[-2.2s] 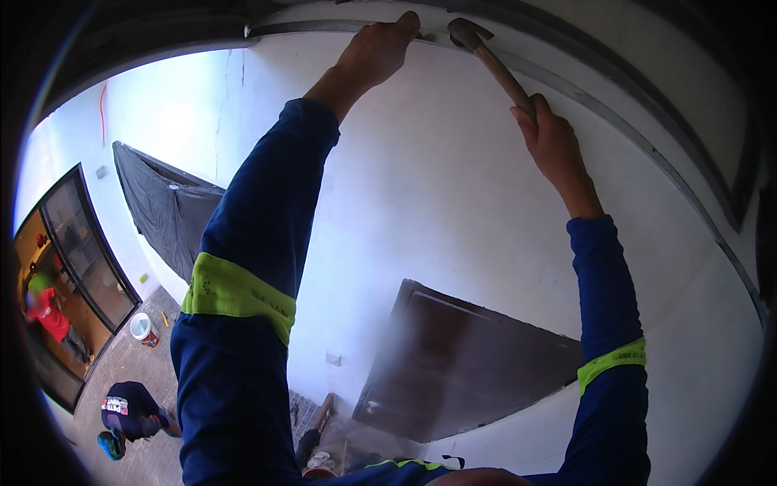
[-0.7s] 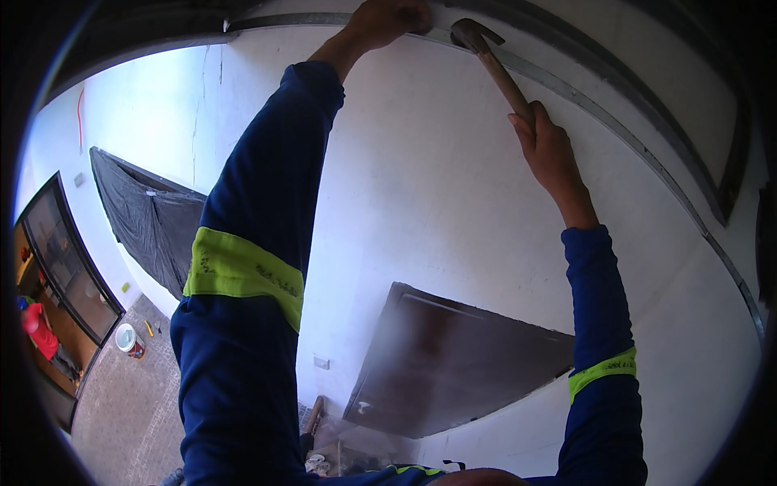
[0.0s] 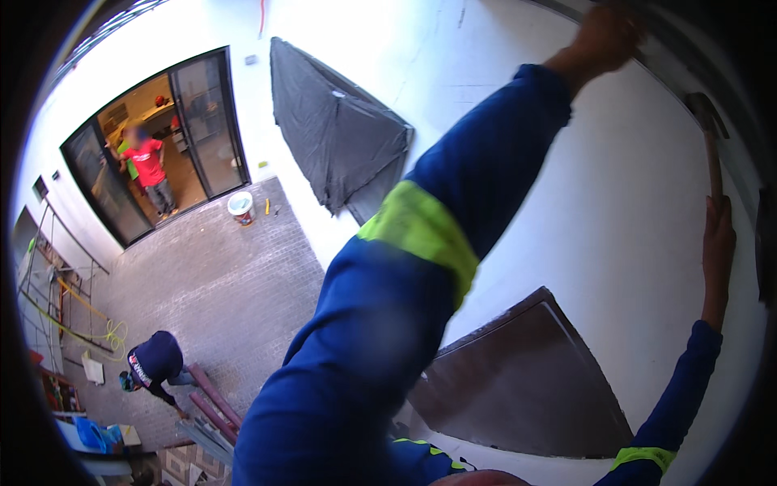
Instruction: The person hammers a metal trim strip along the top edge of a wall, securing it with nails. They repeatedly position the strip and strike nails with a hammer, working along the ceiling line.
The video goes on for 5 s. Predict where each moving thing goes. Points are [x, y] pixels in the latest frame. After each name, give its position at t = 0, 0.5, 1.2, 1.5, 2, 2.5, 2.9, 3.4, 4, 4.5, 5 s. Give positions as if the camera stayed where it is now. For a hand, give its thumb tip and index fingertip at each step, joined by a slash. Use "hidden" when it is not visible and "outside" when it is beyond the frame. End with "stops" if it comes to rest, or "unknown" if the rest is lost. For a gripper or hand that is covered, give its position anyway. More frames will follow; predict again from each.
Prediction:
claw hammer with wooden handle: [713, 158] [712, 152] [706, 151] [707, 149] [706, 149] [708, 154] [729, 217] [708, 262] [716, 199] [710, 145] [706, 144]
left hand: [616, 22]/[618, 17] outside [313, 2]/outside outside [652, 57]/[656, 57] [655, 67]/[659, 72] [653, 68]/[659, 72] [654, 72]/[655, 71] [655, 70]/[659, 74] [660, 69]/[663, 75] [659, 67]/[659, 66]
right hand: [710, 200]/[715, 195] [708, 201]/[714, 188] [705, 197]/[710, 195] [706, 197]/[712, 192] [705, 196]/[714, 198] [707, 198]/[713, 202] [709, 262]/[712, 263] [689, 302]/[690, 305] [707, 248]/[712, 251] [706, 188]/[713, 200] [699, 183]/[707, 194]

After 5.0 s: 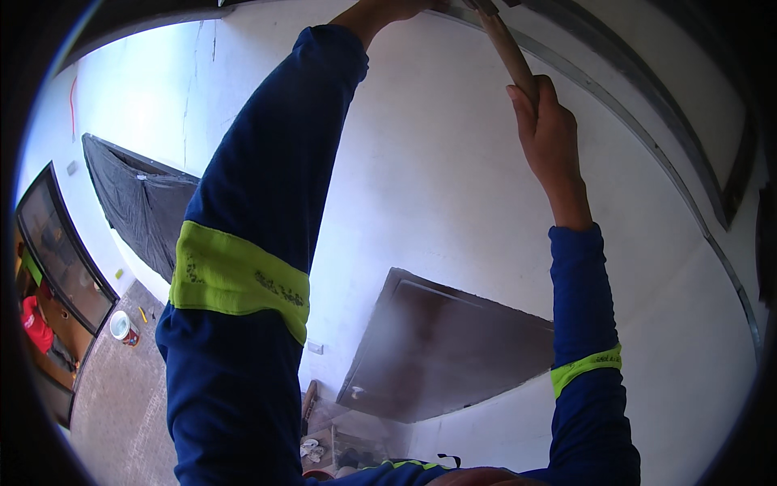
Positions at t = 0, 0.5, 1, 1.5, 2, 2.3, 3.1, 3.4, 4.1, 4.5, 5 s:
claw hammer with wooden handle: [504, 45] [506, 49] [498, 44] [528, 42] [530, 54] [528, 60] [519, 46] [486, 38] [605, 105] [635, 131] [590, 107]
left hand: outside outside outside outside [436, 2]/[436, 2] [427, 10]/[426, 4] [418, 6]/[412, 4] stops
right hand: [508, 87]/[525, 93] [508, 90]/[525, 95] [506, 90]/[525, 95] [518, 86]/[535, 91] [522, 110]/[528, 116] [514, 128]/[513, 133] [497, 108]/[501, 107] [478, 94]/[490, 97] [509, 112]/[507, 120] [512, 116]/[509, 134] [503, 106]/[505, 111]

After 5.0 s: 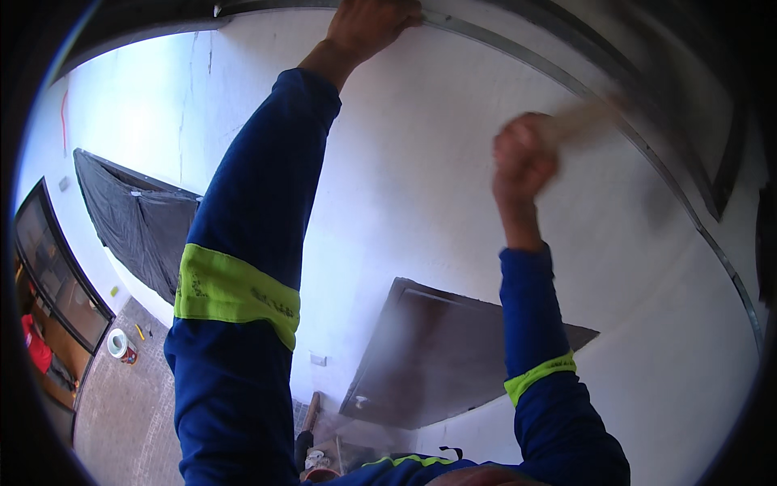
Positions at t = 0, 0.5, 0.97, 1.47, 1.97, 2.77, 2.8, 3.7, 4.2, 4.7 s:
claw hammer with wooden handle: [589, 119] [479, 61] [488, 59] [500, 54] [536, 54] [513, 50] [530, 50] [563, 51] [633, 98] [668, 147]
right hand: [508, 121]/[508, 124] [481, 104]/[485, 113] [470, 108]/[475, 119] [479, 101]/[482, 123] [500, 115]/[499, 122] [490, 104]/[497, 108] [504, 113]/[505, 115] [527, 116]/[527, 114] [541, 121]/[535, 121] [543, 122]/[536, 121]

